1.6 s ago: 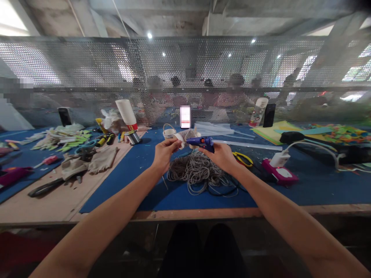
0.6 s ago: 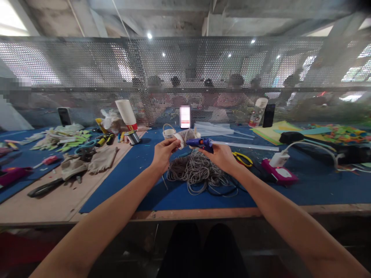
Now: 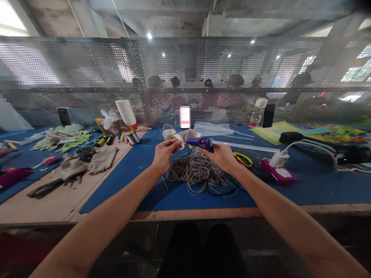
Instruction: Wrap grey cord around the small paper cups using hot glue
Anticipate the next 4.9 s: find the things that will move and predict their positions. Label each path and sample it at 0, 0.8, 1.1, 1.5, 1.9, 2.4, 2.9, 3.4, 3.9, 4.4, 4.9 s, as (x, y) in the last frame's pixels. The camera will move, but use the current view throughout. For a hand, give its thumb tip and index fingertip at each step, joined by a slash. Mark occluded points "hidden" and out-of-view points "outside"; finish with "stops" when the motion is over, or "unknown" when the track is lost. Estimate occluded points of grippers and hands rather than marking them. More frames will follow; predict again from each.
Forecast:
blue hot glue gun: (203, 143) (214, 127) (219, 134) (217, 143) stops
cord-wrapped paper cup: (187, 137) (187, 139) (187, 139) (189, 140) (192, 141) (199, 149) (200, 150) (200, 151) (201, 152) stops
left hand: (183, 142)/(181, 142) (183, 142)/(181, 142) (183, 142)/(181, 141) (184, 142)/(182, 142) (186, 144)/(185, 143) (191, 149)/(191, 148) (193, 152)/(194, 151) (194, 152)/(194, 151) (196, 154)/(195, 153) (198, 155)/(197, 154) (198, 156)/(197, 154)
right hand: (201, 149)/(204, 147) (213, 137)/(216, 138) (219, 137)/(222, 145) (220, 145)/(226, 151) (220, 138)/(222, 136) (206, 143)/(203, 142) stops

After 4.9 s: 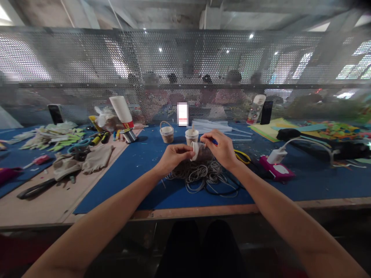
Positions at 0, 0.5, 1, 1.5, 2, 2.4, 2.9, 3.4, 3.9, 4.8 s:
cord-wrapped paper cup: (199, 151) (200, 152) (200, 151) (200, 152) (199, 151) (200, 151) (199, 153) (199, 153) (198, 146) (196, 142)
left hand: (196, 154)/(195, 152) (196, 155)/(195, 153) (196, 154)/(195, 153) (195, 153)/(194, 152) (194, 152)/(194, 151) (195, 153)/(194, 152) (195, 154)/(194, 154) (196, 155)/(194, 154) (192, 149)/(191, 148) (187, 143)/(187, 144)

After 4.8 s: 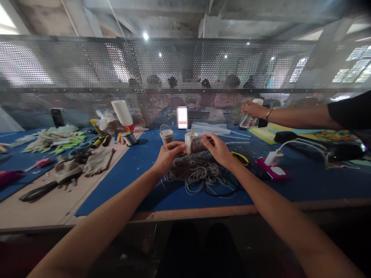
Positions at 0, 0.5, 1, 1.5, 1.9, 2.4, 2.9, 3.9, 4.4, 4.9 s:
blue hot glue gun: (212, 144) (212, 144) (212, 144) (212, 144) (212, 144) (215, 145) (219, 135) (214, 123) (208, 132) (203, 139)
cord-wrapped paper cup: (195, 144) (194, 144) (194, 144) (193, 145) (191, 143) (191, 142) (190, 142) (190, 142) (189, 141) (186, 141)
left hand: (186, 145)/(187, 147) (187, 147)/(187, 148) (187, 147)/(187, 149) (186, 146)/(186, 148) (184, 144)/(184, 145) (184, 144)/(183, 145) (184, 144)/(183, 145) (183, 144)/(184, 145) (183, 144)/(183, 144) (179, 142)/(179, 142)
right hand: (203, 140)/(201, 136) (202, 142)/(200, 137) (202, 143)/(200, 137) (204, 143)/(202, 143) (213, 135)/(211, 135) (218, 147)/(226, 153) (222, 139)/(228, 146) (215, 134)/(220, 125) (208, 139)/(207, 136) (199, 145)/(203, 147)

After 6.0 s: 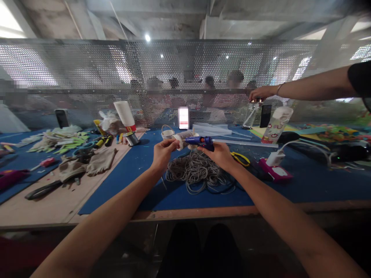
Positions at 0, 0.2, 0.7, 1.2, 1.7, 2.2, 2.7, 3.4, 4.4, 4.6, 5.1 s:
blue hot glue gun: (202, 142) (202, 142) (203, 142) (203, 142) (202, 143) (202, 143) (204, 139) (205, 130) (216, 135) (216, 138) (214, 141)
right hand: (198, 148)/(202, 147) (199, 148)/(202, 147) (199, 148)/(202, 148) (199, 148)/(202, 148) (198, 148)/(201, 148) (198, 148)/(202, 150) (200, 146)/(204, 146) (206, 138)/(208, 141) (221, 141)/(222, 147) (221, 142)/(221, 149) (220, 144)/(220, 151)

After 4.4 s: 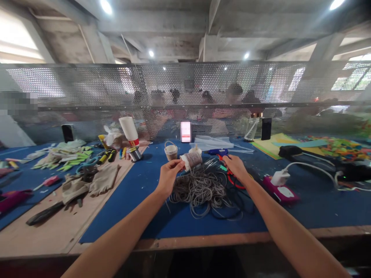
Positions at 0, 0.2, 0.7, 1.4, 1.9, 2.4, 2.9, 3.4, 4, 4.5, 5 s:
blue hot glue gun: (219, 153) (219, 155) (217, 158) (220, 161) (224, 165) (224, 165) (224, 165) hidden hidden hidden hidden
cord-wrapped paper cup: (191, 159) (191, 160) (192, 160) (193, 161) (194, 160) (194, 160) (195, 161) (201, 166) (202, 167) stops
left hand: (186, 162)/(186, 163) (185, 162)/(185, 163) (185, 162)/(185, 163) (187, 163)/(186, 164) (189, 164)/(188, 163) (190, 165)/(189, 164) (191, 167)/(191, 166) (197, 172)/(195, 171) (196, 172)/(195, 171) (197, 173)/(196, 173) (197, 174)/(197, 174)
right hand: (225, 157)/(226, 164) (224, 159)/(225, 165) (223, 160)/(224, 167) (225, 162)/(229, 162) (203, 166)/(204, 167) (198, 177)/(197, 176) (203, 170)/(202, 169) (203, 169)/(202, 169) (204, 167)/(203, 167) (205, 165)/(204, 165) (206, 165)/(204, 164)

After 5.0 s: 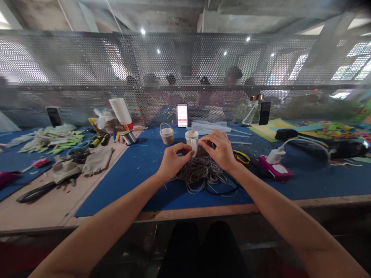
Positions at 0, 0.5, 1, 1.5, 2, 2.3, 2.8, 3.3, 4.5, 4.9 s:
cord-wrapped paper cup: (199, 148) (199, 149) (200, 150) (200, 150) (200, 151) (198, 146) (194, 143) (194, 142) (194, 145) (194, 145)
left hand: (193, 152)/(193, 153) (194, 153)/(194, 154) (194, 154)/(194, 154) (194, 155)/(194, 155) (195, 156)/(195, 156) (191, 148)/(190, 148) (187, 145)/(187, 146) (184, 143)/(185, 145) stops
right hand: (201, 142)/(200, 142) (201, 143)/(200, 143) (201, 143)/(200, 143) (200, 143)/(201, 144) (201, 142)/(201, 143) (213, 132)/(206, 133) (200, 142)/(200, 132) (200, 144)/(201, 132) (200, 147)/(199, 134) (201, 145)/(198, 134)

